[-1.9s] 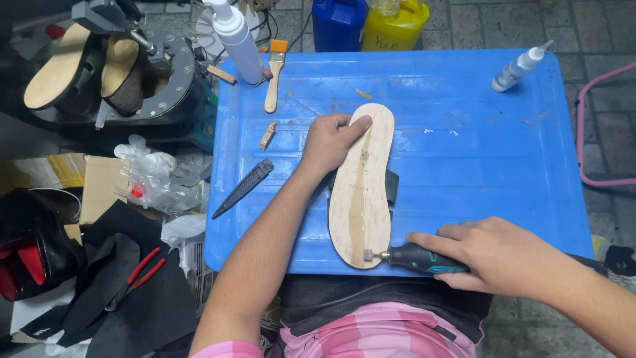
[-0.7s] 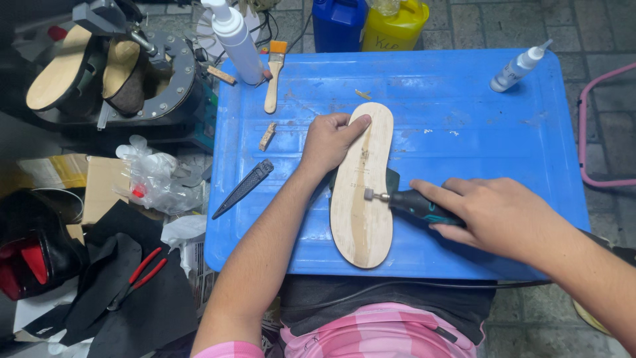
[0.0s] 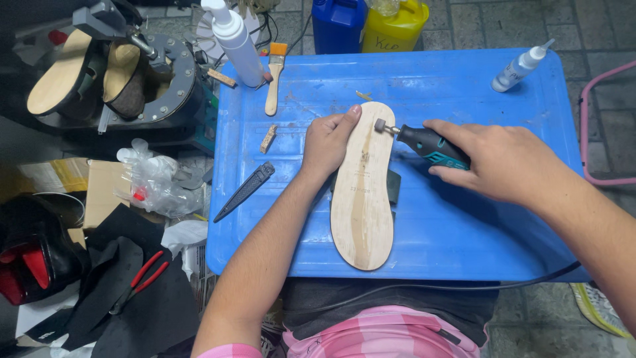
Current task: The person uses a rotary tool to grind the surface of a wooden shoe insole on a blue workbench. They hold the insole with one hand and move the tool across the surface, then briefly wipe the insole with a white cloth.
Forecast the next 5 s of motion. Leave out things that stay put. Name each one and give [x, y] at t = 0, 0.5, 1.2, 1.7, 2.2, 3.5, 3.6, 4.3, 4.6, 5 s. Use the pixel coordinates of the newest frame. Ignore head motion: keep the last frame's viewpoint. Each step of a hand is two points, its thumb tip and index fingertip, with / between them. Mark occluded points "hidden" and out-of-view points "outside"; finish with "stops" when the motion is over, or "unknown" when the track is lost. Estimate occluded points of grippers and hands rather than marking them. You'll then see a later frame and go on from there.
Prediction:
teal and black rotary tool: [446, 153] [443, 156] [444, 152] [435, 189] [436, 178] [435, 167] [436, 179] [443, 182] [439, 189] [440, 172]
right hand: [433, 175]/[430, 124] [432, 179]/[419, 128] [430, 172]/[422, 121] [429, 213]/[407, 164] [428, 202]/[409, 151] [427, 189]/[411, 139] [429, 203]/[407, 151] [435, 205]/[416, 155] [432, 214]/[410, 163] [433, 195]/[418, 142]

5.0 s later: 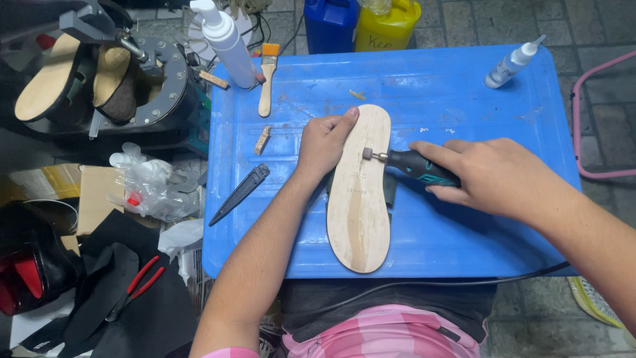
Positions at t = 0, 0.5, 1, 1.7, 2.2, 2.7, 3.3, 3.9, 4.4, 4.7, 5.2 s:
wooden-soled sandal with dark strap: [360, 188] [358, 189] [357, 190] [358, 189] [357, 190] [357, 190] [354, 193] [351, 197] [365, 191] [360, 195] [353, 154]
teal and black rotary tool: [435, 172] [432, 187] [434, 173] [429, 188] [433, 156] [432, 153] [460, 180] [431, 166] [441, 159] [440, 163] [466, 174]
left hand: [355, 113]/[357, 131] [355, 113]/[357, 131] [354, 112]/[356, 131] [354, 111]/[356, 130] [353, 111]/[355, 133] [348, 111]/[353, 136] [369, 168]/[361, 102] [356, 141]/[353, 107] [381, 259]/[355, 185] [361, 200]/[324, 157] [342, 115]/[327, 111]
right hand: [429, 195]/[413, 143] [428, 210]/[408, 163] [425, 197]/[409, 146] [426, 210]/[402, 162] [426, 176]/[421, 128] [425, 174]/[417, 125] [456, 172]/[426, 147] [431, 160]/[405, 129] [437, 145]/[422, 126] [436, 148]/[421, 129] [467, 170]/[439, 140]

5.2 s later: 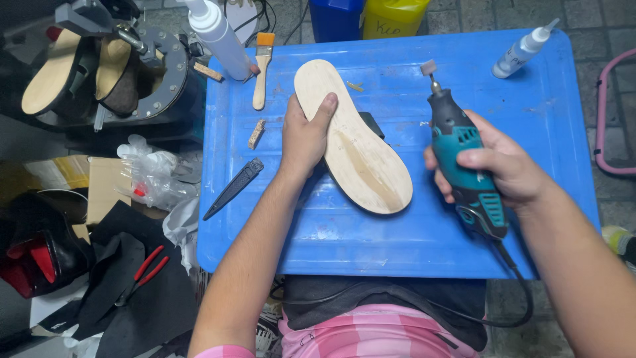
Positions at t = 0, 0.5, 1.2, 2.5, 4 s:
teal and black rotary tool: [463, 161] [456, 203] [451, 207] [448, 198] [452, 207]
left hand: [335, 98]/[321, 93] [329, 101]/[292, 74] [330, 100]/[294, 72] [349, 216]/[381, 140] [345, 216]/[379, 147]
right hand: [464, 157]/[437, 124] [444, 226]/[424, 176] [440, 229]/[413, 184] [441, 218]/[411, 175] [443, 231]/[412, 184]

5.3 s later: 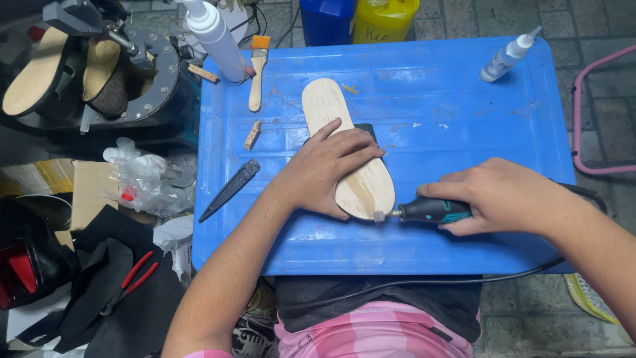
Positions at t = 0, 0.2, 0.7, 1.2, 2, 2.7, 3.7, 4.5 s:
teal and black rotary tool: [450, 211] [451, 202] [450, 201] [447, 207] [449, 219] [449, 224] [467, 223] [467, 219]
left hand: [349, 218]/[382, 149] [349, 217]/[382, 149] [348, 216]/[381, 148] [349, 217]/[383, 148] [350, 216]/[381, 145] [352, 215]/[383, 143] [368, 209]/[383, 136] [364, 210]/[383, 138]
right hand: [444, 234]/[413, 191] [442, 226]/[415, 183] [441, 224]/[420, 176] [436, 229]/[416, 183] [437, 241]/[419, 195] [447, 247]/[425, 205] [457, 243]/[443, 196] [453, 240]/[440, 191]

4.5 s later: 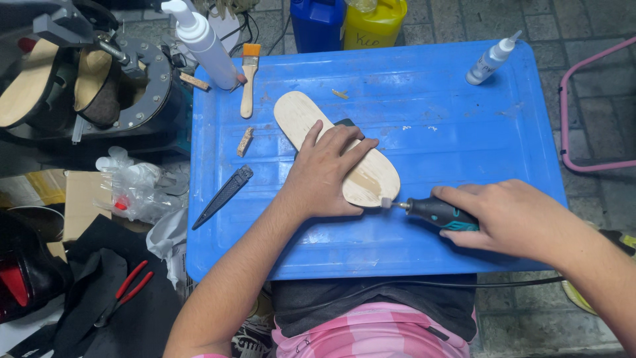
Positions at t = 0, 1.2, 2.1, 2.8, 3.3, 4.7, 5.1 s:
wooden-soled sandal with dark strap: [336, 150] [335, 150] [341, 153] [341, 170] stops
teal and black rotary tool: [458, 218] [472, 195] [477, 209] [415, 181] [410, 207] [414, 223] [413, 235]
left hand: [358, 212]/[375, 140] [351, 235]/[374, 143] [317, 121]/[289, 89] [344, 124]/[340, 116] [343, 122]/[337, 113] stops
right hand: [446, 238]/[431, 191] [449, 218]/[451, 171] [465, 219]/[459, 175] [406, 204]/[385, 151] [405, 231]/[369, 183] [411, 246]/[376, 199] [414, 257]/[372, 215]

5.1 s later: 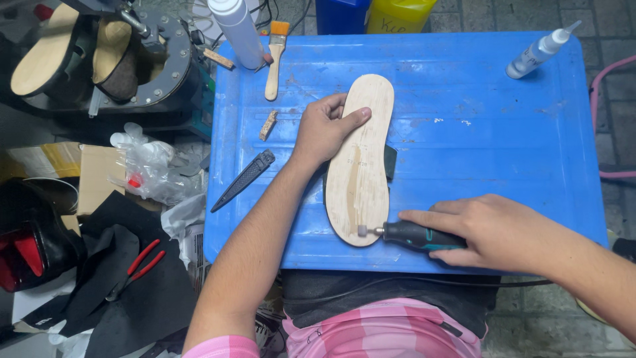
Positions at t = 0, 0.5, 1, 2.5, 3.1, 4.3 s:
teal and black rotary tool: [436, 238] [437, 236] [434, 212] [432, 213] [435, 170] [432, 188]
right hand: [436, 260]/[394, 214] [437, 257]/[398, 210] [429, 236]/[396, 183] [428, 238]/[397, 185] [423, 193]/[406, 140] [425, 213]/[398, 160]

